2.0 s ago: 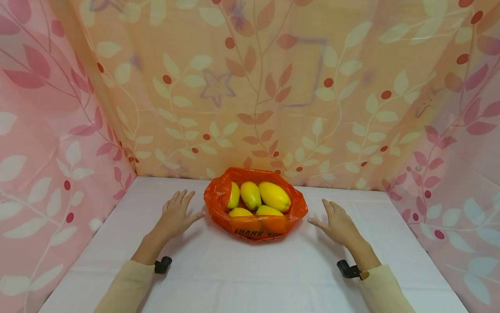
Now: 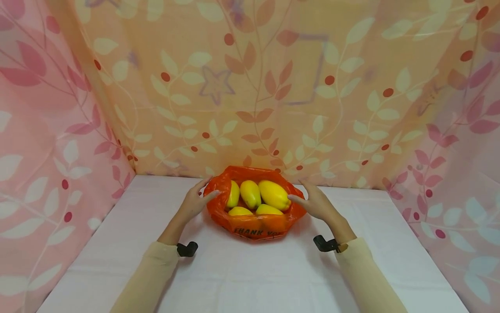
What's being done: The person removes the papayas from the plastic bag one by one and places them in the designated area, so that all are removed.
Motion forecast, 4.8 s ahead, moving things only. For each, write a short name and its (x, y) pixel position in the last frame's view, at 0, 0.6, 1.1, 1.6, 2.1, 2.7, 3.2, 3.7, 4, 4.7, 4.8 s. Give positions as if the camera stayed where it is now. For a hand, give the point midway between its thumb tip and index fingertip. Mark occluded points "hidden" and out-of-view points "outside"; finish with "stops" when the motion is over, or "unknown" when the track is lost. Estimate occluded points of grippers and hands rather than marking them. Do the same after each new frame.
left hand: (214, 183) (216, 182) (221, 183) (223, 185) (227, 189) (220, 191) (217, 187) (215, 187) stops
right hand: (293, 188) (279, 182) (272, 184) (267, 186) (268, 190) (268, 192) (266, 193) (267, 193) (267, 190) (269, 185) (270, 183)

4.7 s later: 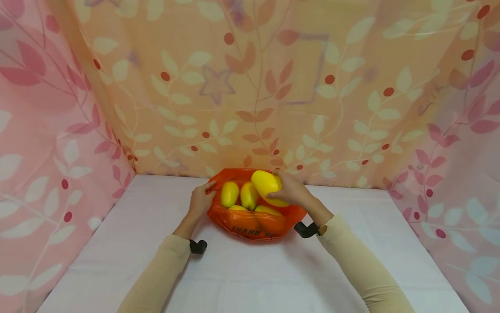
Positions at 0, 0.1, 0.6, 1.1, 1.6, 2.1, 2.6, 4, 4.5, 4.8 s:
large yellow papaya: (270, 188) (270, 187) (279, 179) (290, 175) (300, 172) (309, 174) (313, 182) (317, 192) stops
right hand: (269, 184) (270, 183) (279, 176) (290, 170) (300, 168) (309, 171) (313, 178) (317, 187) stops

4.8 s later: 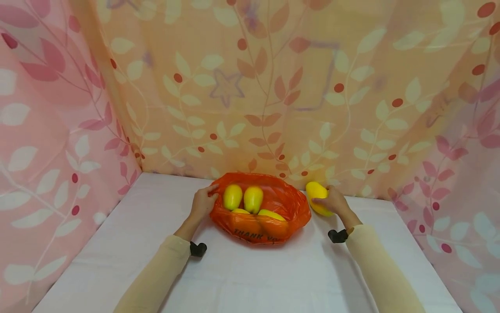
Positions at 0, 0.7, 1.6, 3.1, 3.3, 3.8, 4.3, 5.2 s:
right hand: (320, 194) (320, 193) (322, 177) (289, 179) (284, 185) (273, 198) (269, 206) (266, 221)

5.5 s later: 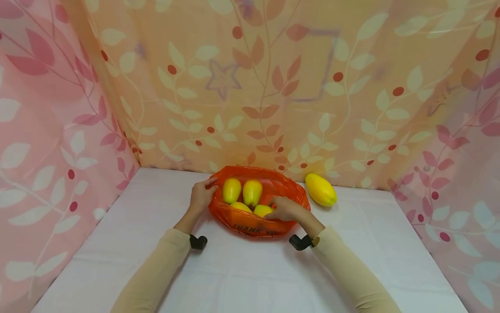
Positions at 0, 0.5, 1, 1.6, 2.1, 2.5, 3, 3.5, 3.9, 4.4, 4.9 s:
yellow papaya with greenish tip: (270, 216) (269, 215) (269, 215) (269, 215) (269, 215) (269, 214) (268, 209) (272, 202) (276, 195) (284, 188) (295, 182)
right hand: (264, 215) (265, 214) (264, 213) (265, 213) (265, 213) (265, 214) (265, 209) (267, 200) (272, 192) (281, 185) (292, 179)

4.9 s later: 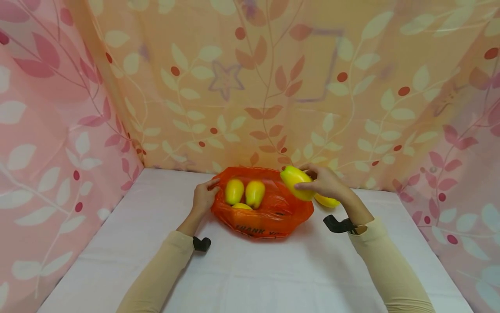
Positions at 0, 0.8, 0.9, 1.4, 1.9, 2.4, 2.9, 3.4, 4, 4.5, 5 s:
yellow papaya with greenish tip: (298, 183) (317, 177) (320, 176) (330, 173) (340, 176) (349, 181) (353, 183) (355, 186) (354, 191) (353, 194) (350, 197)
right hand: (295, 180) (315, 172) (318, 171) (329, 169) (339, 170) (350, 174) (353, 177) (353, 180) (355, 186) (356, 187) (352, 191)

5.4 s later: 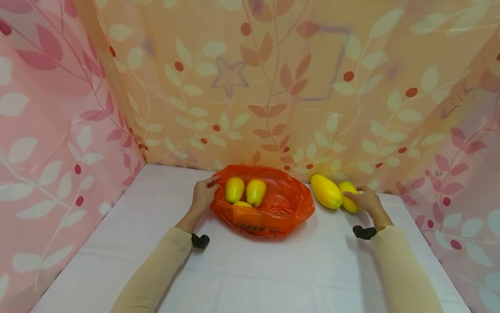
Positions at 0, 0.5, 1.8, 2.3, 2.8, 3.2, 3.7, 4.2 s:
right hand: (352, 192) (354, 190) (366, 186) (359, 176) (344, 169) (331, 168) (318, 169) (306, 172)

